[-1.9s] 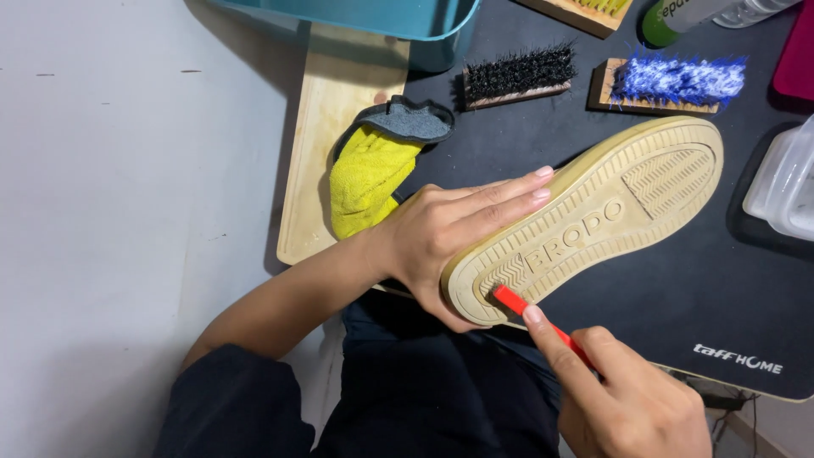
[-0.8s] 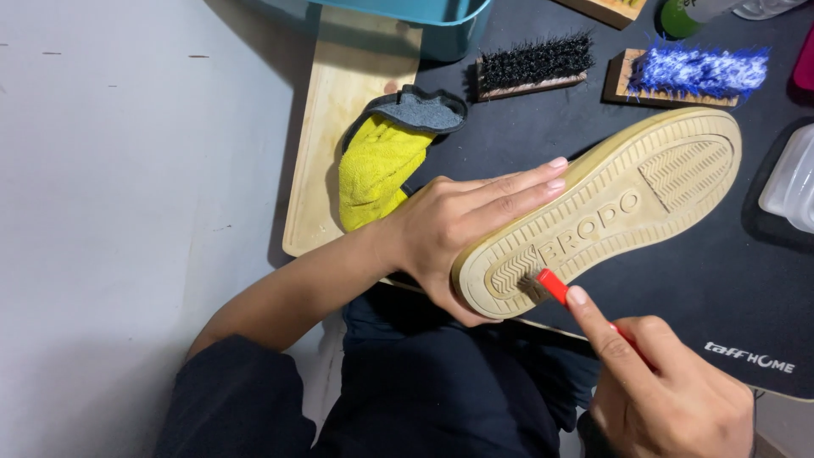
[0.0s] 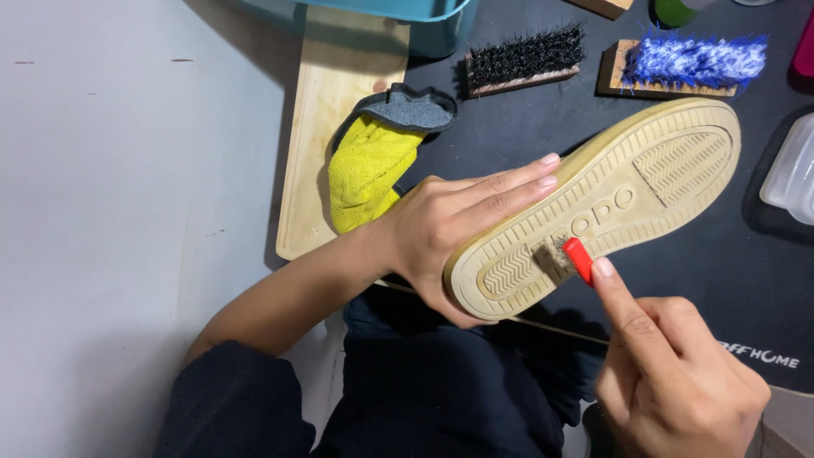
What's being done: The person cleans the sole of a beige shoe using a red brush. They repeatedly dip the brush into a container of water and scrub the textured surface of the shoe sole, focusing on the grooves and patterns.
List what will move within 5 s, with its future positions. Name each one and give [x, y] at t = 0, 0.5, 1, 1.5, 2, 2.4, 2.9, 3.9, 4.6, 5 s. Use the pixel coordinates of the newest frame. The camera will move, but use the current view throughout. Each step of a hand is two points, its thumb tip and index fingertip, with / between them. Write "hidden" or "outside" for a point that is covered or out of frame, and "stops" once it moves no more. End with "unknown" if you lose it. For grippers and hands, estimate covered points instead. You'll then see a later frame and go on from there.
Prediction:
beige shoe: [594, 210] [599, 188] [582, 199] [578, 215] [588, 221] [596, 221] [599, 215] stops
red long-handled brush: [623, 318] [601, 296] [590, 333] [575, 361] [582, 367] [581, 386] [601, 380] [626, 370] [614, 338] [617, 333]
right hand: [667, 323]/[606, 256] [636, 296]/[583, 237] [628, 336]/[551, 280] [605, 356]/[541, 297] [613, 373]/[546, 306] [595, 383]/[542, 323] [620, 373]/[558, 313] [606, 353]/[549, 303] [593, 324]/[542, 282] [597, 317]/[549, 274]

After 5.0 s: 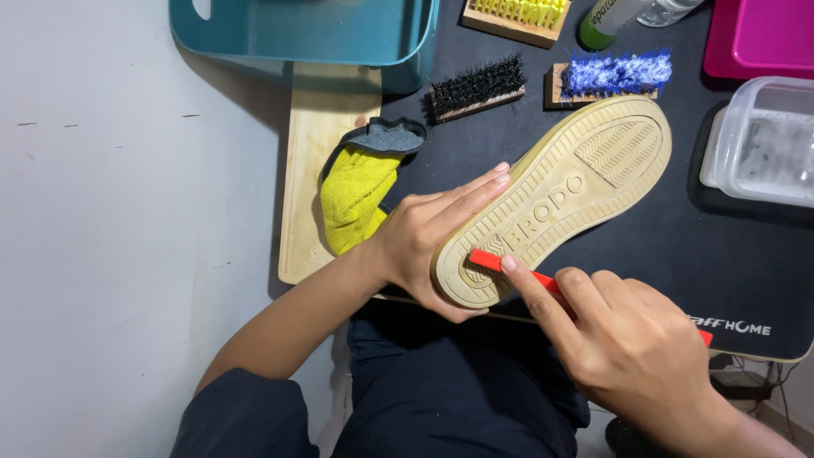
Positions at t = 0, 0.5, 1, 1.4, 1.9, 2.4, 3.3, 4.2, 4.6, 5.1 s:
red long-handled brush: [580, 296] [588, 293] [600, 284] [602, 286] [591, 304] [571, 308] [572, 310] [629, 322] [611, 297] [560, 305]
right hand: [562, 286]/[515, 255] [570, 281]/[519, 252] [585, 276]/[529, 248] [587, 275]/[533, 241] [594, 299]/[540, 250] [576, 300]/[535, 252] [568, 304]/[526, 260] [617, 300]/[591, 275] [582, 279]/[567, 271] [564, 288]/[508, 261]

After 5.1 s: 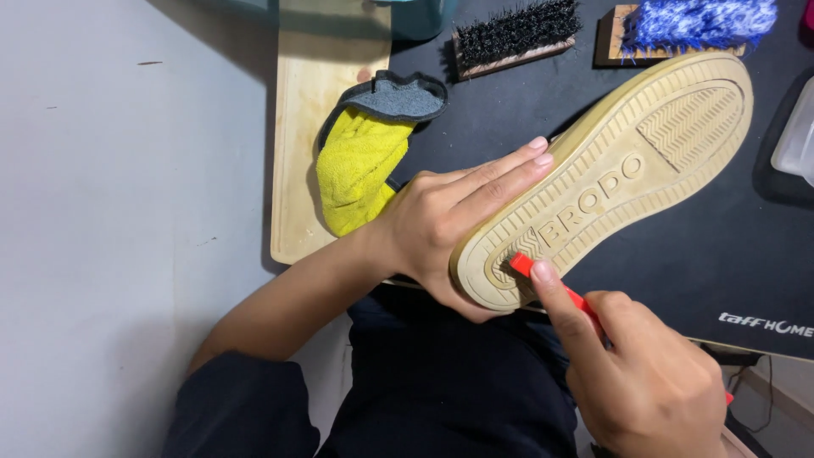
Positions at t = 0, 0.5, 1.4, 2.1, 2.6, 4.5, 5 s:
beige shoe: [604, 183] [600, 194] [612, 191] [611, 190] [615, 187] [599, 206] [599, 206]
red long-handled brush: [603, 322] [595, 362] [655, 343] [678, 305] [713, 306] outside outside
left hand: [523, 302]/[541, 166] [518, 308]/[540, 175] [524, 314]/[551, 173] [526, 312]/[555, 173] [527, 315]/[558, 173] unknown
right hand: [608, 301]/[542, 265] [602, 342]/[527, 292] [618, 332]/[548, 290] [649, 306]/[567, 275] [674, 312]/[594, 270] outside outside

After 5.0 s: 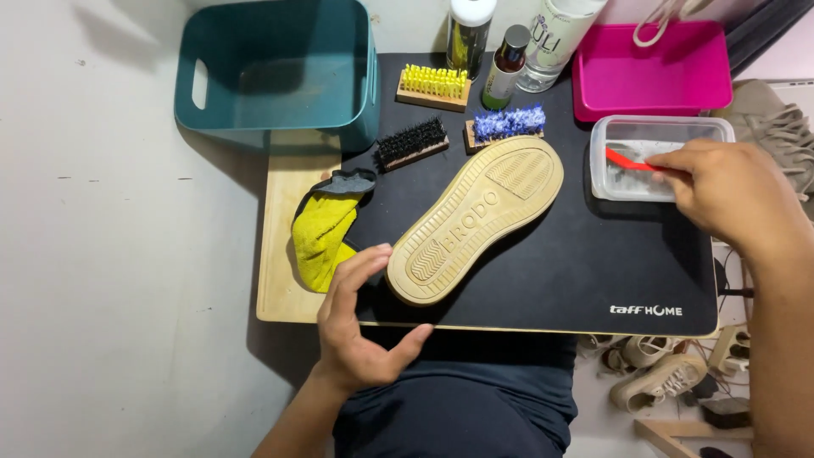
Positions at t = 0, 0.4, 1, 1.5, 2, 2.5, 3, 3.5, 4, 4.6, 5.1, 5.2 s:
red long-handled brush: [664, 169] [690, 171] [527, 247] [475, 215] [476, 197] [488, 182] [463, 203] [498, 177] [495, 175] [520, 165] [531, 154] [507, 176]
left hand: [426, 322]/[384, 261] [458, 294]/[395, 221] [449, 295]/[405, 229] [443, 292]/[408, 235] [445, 300]/[405, 233] [447, 301]/[406, 231] [445, 291]/[407, 230] [449, 292]/[406, 226] [451, 294]/[408, 227] [454, 289]/[413, 227] stops
right hand: [670, 172]/[657, 157] [691, 163]/[694, 178] [485, 228]/[527, 261] [427, 210]/[466, 231] [425, 199]/[465, 216] [434, 188]/[475, 206] [417, 204]/[459, 220] [447, 181]/[483, 201] [444, 180]/[483, 201] [466, 168]/[501, 189] [474, 158]/[511, 182] [458, 177]/[496, 198]

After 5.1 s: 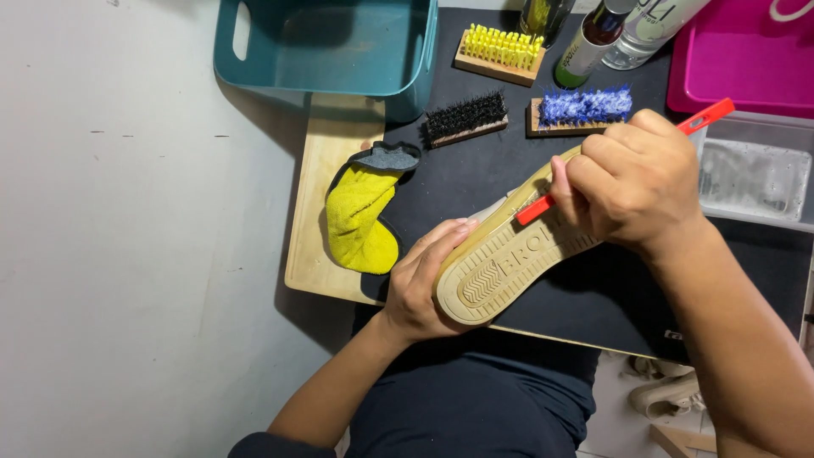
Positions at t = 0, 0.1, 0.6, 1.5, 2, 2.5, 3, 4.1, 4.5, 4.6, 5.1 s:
beige shoe: [542, 235] [542, 236] [546, 236] [546, 239] [544, 237] [543, 235] [513, 251] stops
red long-handled brush: [623, 163] [586, 186] [616, 170] [633, 145] [581, 190] [679, 144] [655, 150] [594, 167] [562, 187] [593, 175] [621, 163]
left hand: [500, 309]/[463, 231] [499, 309]/[464, 233] [501, 311]/[463, 232] [504, 312]/[465, 231] [503, 312]/[468, 232] [497, 315]/[464, 234] [455, 322]/[438, 235] stops
right hand: [548, 159]/[588, 193] [524, 179]/[566, 209] [546, 163]/[586, 194] [552, 145]/[594, 176] [517, 182]/[561, 207] [614, 118]/[648, 165] [567, 153]/[618, 175] [525, 175]/[564, 198] [502, 195]/[539, 217] [524, 180]/[558, 205] [539, 167]/[574, 197]

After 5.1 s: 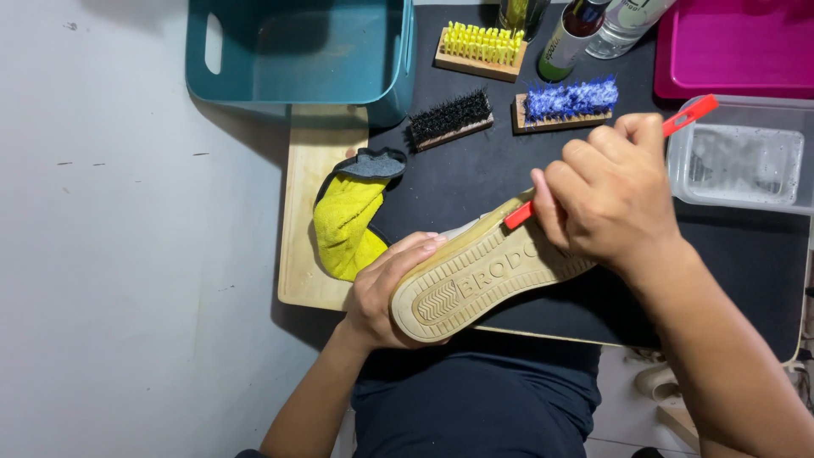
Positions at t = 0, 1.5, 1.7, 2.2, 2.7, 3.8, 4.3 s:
beige shoe: [507, 260] [510, 259] [508, 262] [507, 258] [511, 257] [547, 248] [548, 237]
red long-handled brush: [609, 163] [507, 235] [596, 196] [585, 207] [609, 247] [634, 269] [638, 271]
left hand: [452, 336]/[428, 246] [451, 332]/[430, 250] [454, 338]/[431, 249] [465, 330]/[438, 251] [466, 335]/[435, 256] [525, 325]/[512, 240] [536, 302]/[537, 207]
right hand: [526, 171]/[563, 200] [447, 236]/[479, 260] [513, 192]/[544, 228] [507, 213]/[528, 227] [564, 236]/[577, 274] [612, 251]/[613, 290] [620, 254]/[616, 288]

